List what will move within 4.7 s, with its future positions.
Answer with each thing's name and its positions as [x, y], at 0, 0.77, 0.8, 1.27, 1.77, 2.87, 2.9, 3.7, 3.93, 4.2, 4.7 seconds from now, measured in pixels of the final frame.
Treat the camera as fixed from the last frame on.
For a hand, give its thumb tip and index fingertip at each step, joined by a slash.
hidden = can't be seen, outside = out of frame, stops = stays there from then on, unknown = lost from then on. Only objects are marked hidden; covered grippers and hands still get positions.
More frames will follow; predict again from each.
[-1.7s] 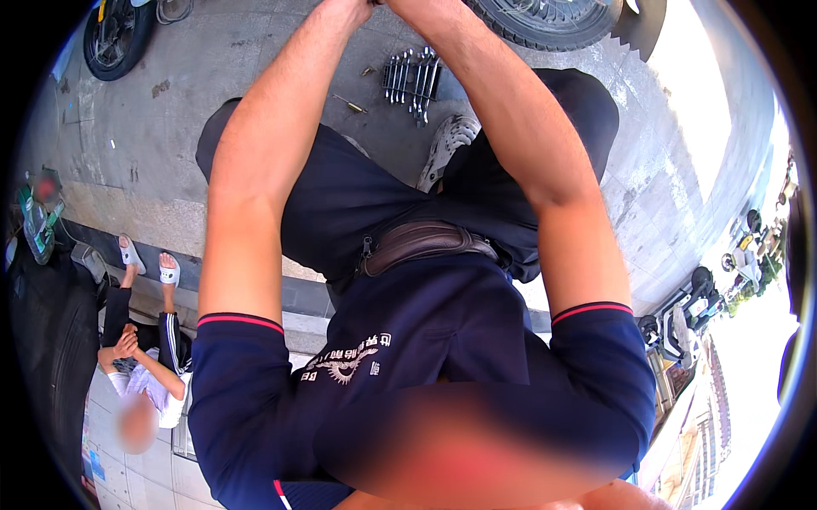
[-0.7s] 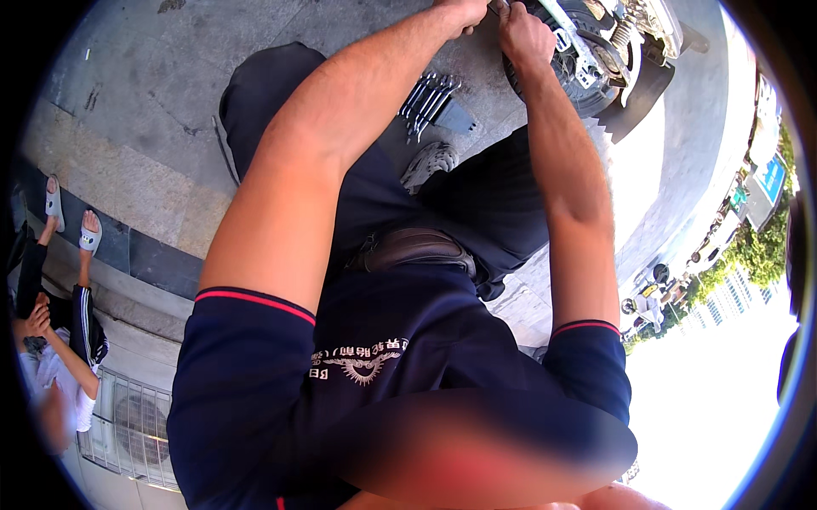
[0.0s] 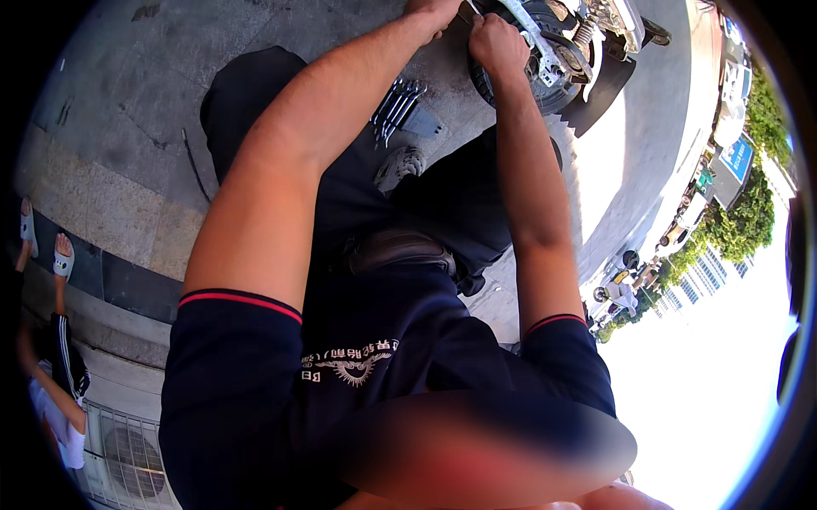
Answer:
silver open-end wrench: [474, 8] hidden hidden hidden [465, 4] [453, 2] [452, 3] [486, 33] [457, 5] stops
left hand: outside/[451, 16] outside outside outside/[439, 10] outside/[433, 7] outside/[438, 4] outside/[437, 4] outside/[432, 4] outside/[429, 5] outside/[432, 3] outside
right hand: [476, 19]/[485, 29] [450, 7]/[456, 14] [448, 8]/[456, 15] [458, 20]/[467, 12] [473, 23]/[475, 10] [452, 15]/[460, 10] [454, 16]/[462, 9] [484, 39]/[491, 43] [458, 21]/[465, 26] [444, 23]/[452, 22] [437, 0]/[439, 7]

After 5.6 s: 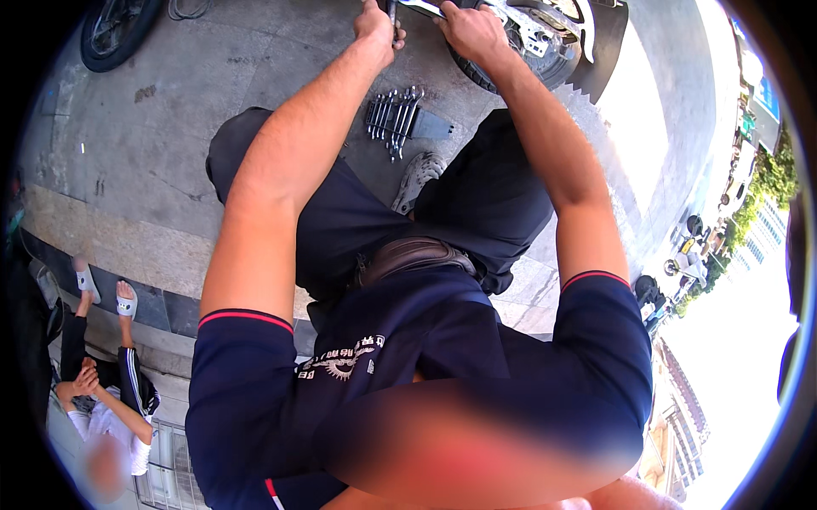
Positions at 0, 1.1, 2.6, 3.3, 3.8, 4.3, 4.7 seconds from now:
silver open-end wrench: [425, 8] outside [440, 10] hidden hidden [433, 11] [439, 14]
black-handled ratchet wrench: [392, 17] [411, 2] [412, 25] hidden hidden [388, 11] [389, 12]
left hand: outside/[392, 17] outside/[410, 15] outside/[408, 14] outside/[412, 4] outside/[414, 11] [392, 9]/[406, 32] [388, 7]/[419, 21]
right hand: [439, 24]/[451, 18] [450, 10]/[458, 3] [454, 15]/[456, 11] [414, 18]/[423, 18] [439, 6]/[449, 5] [440, 18]/[450, 28] [399, 12]/[411, 17]

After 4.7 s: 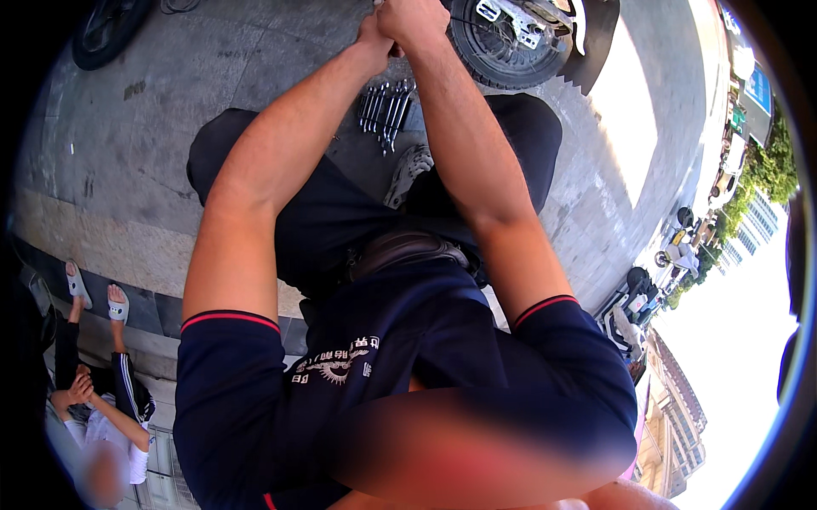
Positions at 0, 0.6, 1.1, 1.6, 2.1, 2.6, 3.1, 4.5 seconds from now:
silver open-end wrench: [431, 5] [440, 9] [447, 12] hidden hidden hidden hidden [419, 3]
left hand: outside/[410, 13] [384, 2]/[390, 24] [388, 0]/outside [392, 4]/outside [390, 9]/outside [386, 5]/outside [394, 6]/outside [395, 11]/outside
right hand: [391, 4]/[403, 8] outside/[441, 1] [450, 14]/[454, 12] [407, 1]/outside [445, 5]/[451, 8] [424, 6]/[428, 8] [382, 9]/[390, 6] [417, 5]/[430, 13]

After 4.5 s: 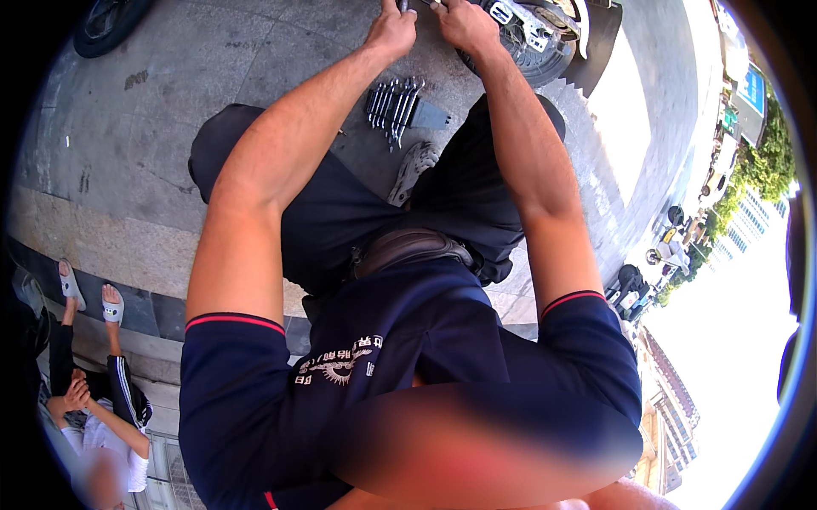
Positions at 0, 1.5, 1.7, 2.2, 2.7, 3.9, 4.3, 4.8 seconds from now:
silver open-end wrench: [433, 4] hidden [431, 2] [415, 4] [399, 6] [388, 24] [347, 8] [347, 2]
black-handled ratchet wrench: [403, 6] hidden [405, 10] [366, 6] hidden [369, 4] hidden hidden
left hand: [408, 10]/outside [413, 27]/[418, 21] [413, 26]/[401, 1] [375, 11]/outside outside [372, 16]/[366, 1] [380, 28]/[376, 17] [398, 40]/[399, 27]
right hand: [431, 5]/[442, 14] [394, 0]/[397, 1] [423, 7]/[417, 5] [451, 2]/outside [397, 7]/[390, 11] [381, 5]/[375, 12] outside outside

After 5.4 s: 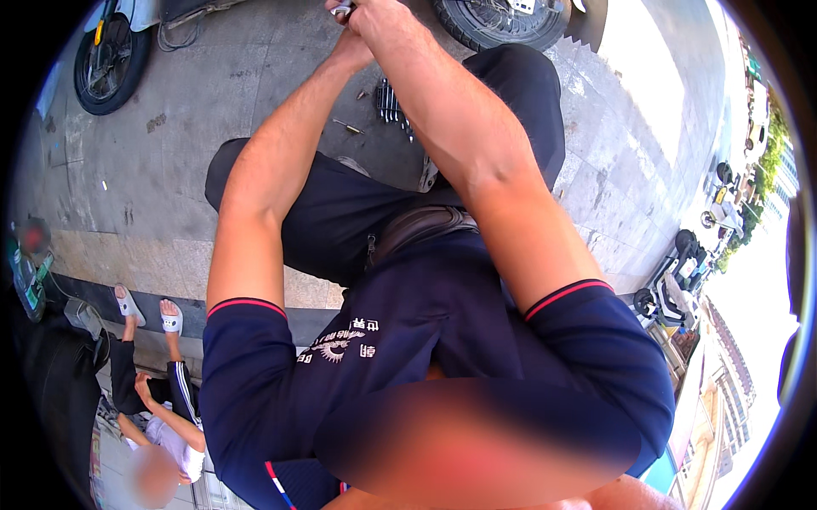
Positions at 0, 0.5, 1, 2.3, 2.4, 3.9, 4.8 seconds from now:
silver open-end wrench: [342, 10] [370, 12] hidden [359, 11] [361, 9] [341, 1] [343, 16]
black-handled ratchet wrench: hidden [361, 18] [344, 8] [320, 17] [321, 15] [314, 8] [325, 10]
left hand: [392, 23]/[383, 10] [380, 20]/[372, 0] [351, 12]/outside [321, 12]/[310, 9] [315, 4]/[304, 3] [314, 1]/[319, 12] [331, 1]/[328, 14]
right hand: outside outside outside [379, 23]/[374, 21] [380, 24]/[375, 21] outside [331, 6]/[326, 6]

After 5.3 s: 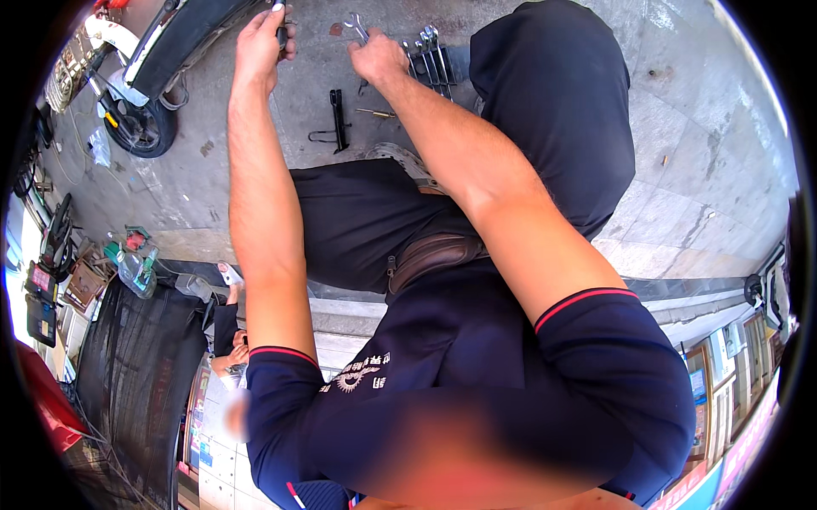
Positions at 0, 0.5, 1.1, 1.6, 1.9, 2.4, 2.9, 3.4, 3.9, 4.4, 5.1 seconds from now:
silver open-end wrench: [363, 36] [361, 12] outside outside outside outside outside outside outside [288, 5] [285, 8]
black-handled ratchet wrench: [281, 25] hidden hidden outside outside outside outside [333, 7] [302, 22] outside outside
left hand: [280, 11]/[288, 16] outside outside outside outside outside outside outside [287, 3]/outside [290, 8]/[308, 9] [288, 10]/[308, 18]
right hand: [349, 48]/[365, 42] outside outside outside outside outside outside outside [293, 0]/outside outside [316, 1]/outside

